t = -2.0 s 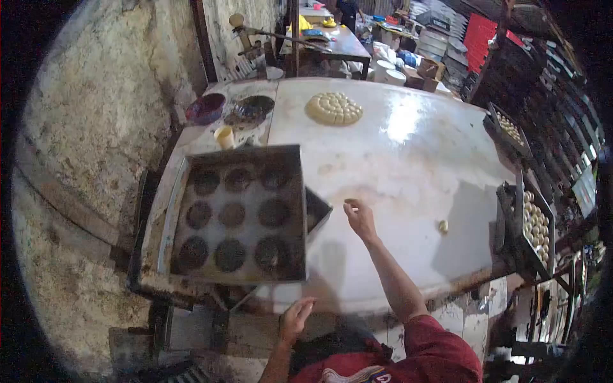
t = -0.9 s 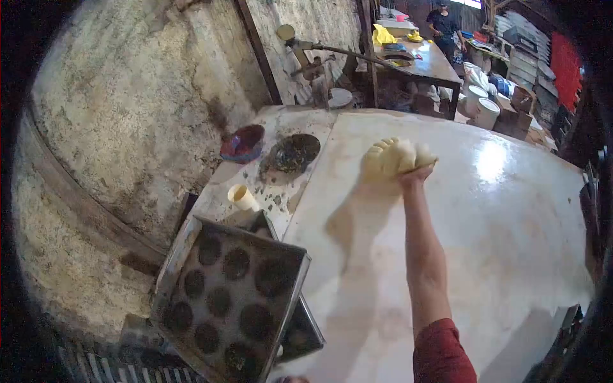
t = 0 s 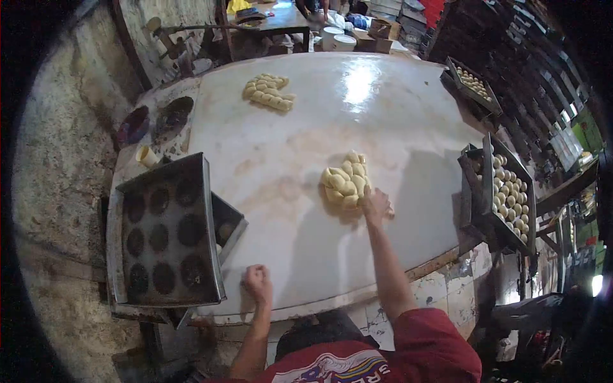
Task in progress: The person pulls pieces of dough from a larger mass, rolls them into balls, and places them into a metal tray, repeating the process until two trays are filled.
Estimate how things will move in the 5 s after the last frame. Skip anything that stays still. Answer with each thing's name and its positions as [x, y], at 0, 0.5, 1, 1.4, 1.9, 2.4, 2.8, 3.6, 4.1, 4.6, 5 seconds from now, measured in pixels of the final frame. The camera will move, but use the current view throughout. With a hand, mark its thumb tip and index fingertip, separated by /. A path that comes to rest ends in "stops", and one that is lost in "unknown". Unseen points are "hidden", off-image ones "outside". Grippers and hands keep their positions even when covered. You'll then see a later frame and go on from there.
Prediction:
dough ball: hidden hidden [286, 271] [286, 292] [325, 270] [322, 256] hidden hidden [200, 283] stops
dough ball: hidden hidden hidden [355, 255] [349, 253] [347, 249] [307, 250] [204, 246] [203, 256] stops
left hand: [267, 267]/[265, 267] [336, 178]/[329, 177] [283, 265]/[276, 265] [300, 296]/[291, 282] [326, 266]/[323, 268] [326, 250]/[321, 250] [292, 244]/[291, 245] [192, 317]/[193, 290] [316, 254]/[313, 250] [359, 206]/[348, 205] [326, 251]/[321, 251]
right hand: [370, 190]/[377, 191] [338, 266]/[341, 258] [330, 262]/[331, 254] [350, 259]/[352, 250] [345, 254]/[346, 246] [348, 246]/[348, 242] [361, 226]/[363, 219] [195, 262]/[193, 243] [366, 257]/[368, 253] [376, 250]/[379, 244] [355, 200]/[361, 199]

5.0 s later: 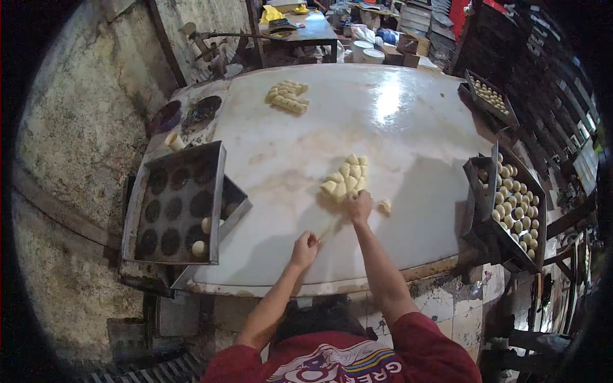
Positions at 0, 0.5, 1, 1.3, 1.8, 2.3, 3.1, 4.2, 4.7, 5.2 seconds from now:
dough ball: [317, 238] [289, 263] [320, 264] [299, 264] [256, 264] [206, 261] [184, 237] stops
dough ball: [354, 196] [370, 260] [348, 257] [350, 257] [354, 256] [358, 255] [202, 204] stops
dough ball: hidden hidden hidden hidden hidden hidden hidden [290, 265] [256, 274] [315, 261]
dough ball: hidden hidden hidden hidden hidden hidden hidden hidden [367, 206] [314, 205]
left hand: [317, 239]/[313, 239] [292, 268]/[280, 258] [321, 256]/[318, 255] [294, 225]/[292, 226] [278, 235]/[275, 235] [199, 266]/[202, 253] [301, 243]/[301, 241] [291, 272]/[290, 258] [253, 280]/[256, 263] [312, 268]/[318, 250]
right hand: [352, 196]/[358, 196] [364, 259]/[372, 249] [344, 251]/[345, 246] [360, 221]/[364, 215] [373, 233]/[376, 227] [340, 257]/[344, 246] [339, 233]/[342, 228] [297, 258]/[298, 245] [369, 218]/[371, 208] [336, 252]/[333, 245]

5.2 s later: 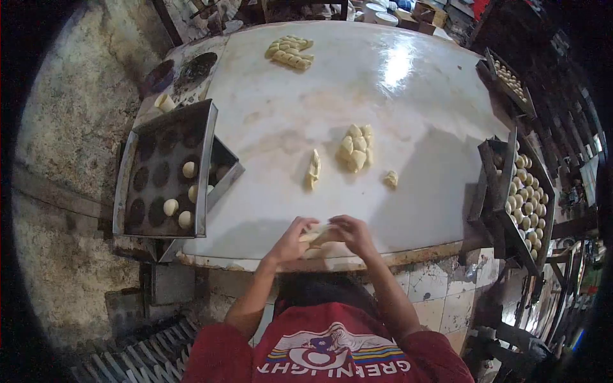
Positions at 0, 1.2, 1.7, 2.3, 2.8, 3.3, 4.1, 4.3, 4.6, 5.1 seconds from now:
dough ball: [310, 236] [305, 221] [236, 224] [160, 224] stops
dough ball: [332, 233] [348, 217] [338, 224] [322, 233] [171, 181] stops
dough ball: [313, 169] [313, 169] [313, 169] [313, 169] [313, 169] [329, 160] [310, 219] [286, 232] [260, 244] [299, 207]
dough ball: hidden hidden hidden hidden hidden hidden hidden hidden [337, 234] [339, 205]
left hand: [307, 243]/[315, 223] [304, 217]/[302, 218] [289, 217]/[287, 213] [159, 232]/[158, 218] [196, 292]/[206, 279] [343, 165]/[332, 156] [310, 225]/[307, 229] [283, 240]/[281, 241] [265, 246]/[266, 239] [302, 205]/[298, 206]
right hand: [334, 227]/[332, 219] [343, 214]/[344, 206] [347, 209]/[349, 206] [305, 228]/[308, 218] [181, 192]/[179, 181] [366, 232]/[369, 229] [349, 155]/[354, 161] [314, 188]/[323, 188] [317, 234]/[322, 230] [334, 202]/[337, 199]

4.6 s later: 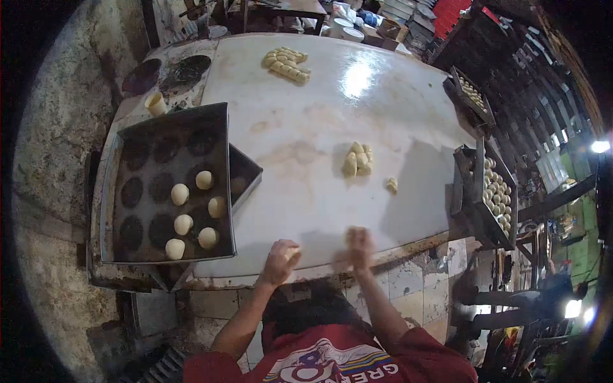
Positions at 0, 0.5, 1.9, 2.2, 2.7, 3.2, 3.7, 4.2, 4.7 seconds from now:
dough ball: [292, 254] [321, 214] hidden [282, 294] [155, 227] stops
dough ball: [353, 237] [348, 211] hidden [378, 228] [180, 146] [189, 158] stops
dough ball: hidden hidden hidden hidden hidden hidden [341, 185] [296, 246] [312, 211]
dough ball: hidden hidden hidden hidden hidden hidden hidden [366, 191] [398, 225]
left hand: [302, 255]/[296, 248] [324, 212]/[321, 213] [295, 224]/[290, 221] [271, 291]/[281, 278] [151, 247]/[147, 215] [340, 187]/[334, 189] [344, 184]/[334, 189] [297, 241]/[291, 240] [324, 211]/[317, 204]
right hand: [346, 237]/[346, 233] [352, 207]/[355, 205] [382, 215]/[386, 211] [367, 228]/[371, 223] [173, 161]/[175, 142] [376, 229]/[378, 224] [375, 185]/[381, 176] [366, 196]/[370, 187] [395, 223]/[404, 217]

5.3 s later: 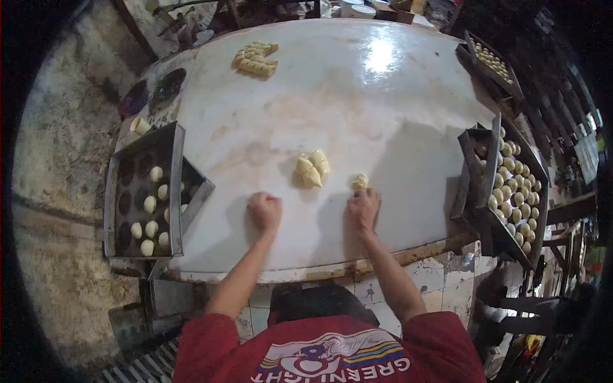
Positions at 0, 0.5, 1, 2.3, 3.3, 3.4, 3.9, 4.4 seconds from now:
small dough scrap: [359, 182] [359, 182] [360, 183] [364, 183] [363, 194] stops
dough ball: [270, 205] hidden hidden hidden [259, 240] [263, 217] hidden hidden
dough ball: hidden hidden hidden [373, 195] [345, 233] [340, 211] hidden hidden
left hand: [275, 200]/[272, 201] [255, 203]/[251, 205] [337, 198]/[339, 188] [349, 201]/[360, 181] [265, 235]/[260, 232] [270, 211]/[264, 213] [255, 204]/[253, 205] [256, 230]/[253, 225]
right hand: [353, 203]/[357, 199] [373, 205]/[380, 200] [356, 190]/[356, 188] [370, 203]/[375, 197] [338, 236]/[342, 223] [325, 214]/[329, 204] [322, 204]/[323, 200] [321, 215]/[323, 206]

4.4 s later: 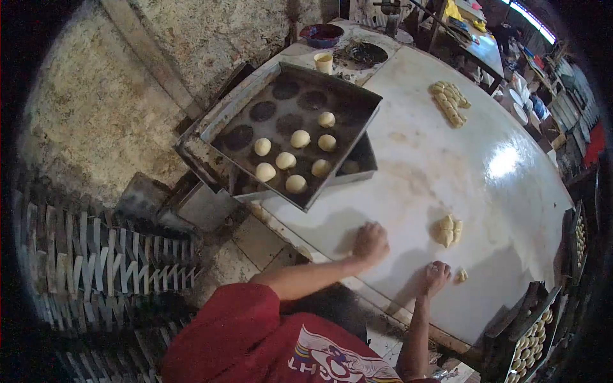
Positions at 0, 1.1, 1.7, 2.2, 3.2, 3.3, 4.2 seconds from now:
dough ball: hidden hidden hidden [400, 259] [388, 219] [399, 240] [256, 172]
dough ball: hidden hidden [438, 290] [433, 271] [444, 270] [430, 261] [378, 269]
left hand: [382, 243]/[382, 237] [322, 284]/[341, 283] [454, 238]/[456, 224] [399, 262]/[399, 256] [392, 217]/[387, 217] [401, 236]/[397, 236] [259, 187]/[276, 171]
right hand: [430, 269]/[437, 265] [455, 236]/[458, 250] [434, 285]/[440, 286] [432, 271]/[437, 264] [438, 264]/[444, 260] [424, 253]/[429, 251] [379, 269]/[387, 263]

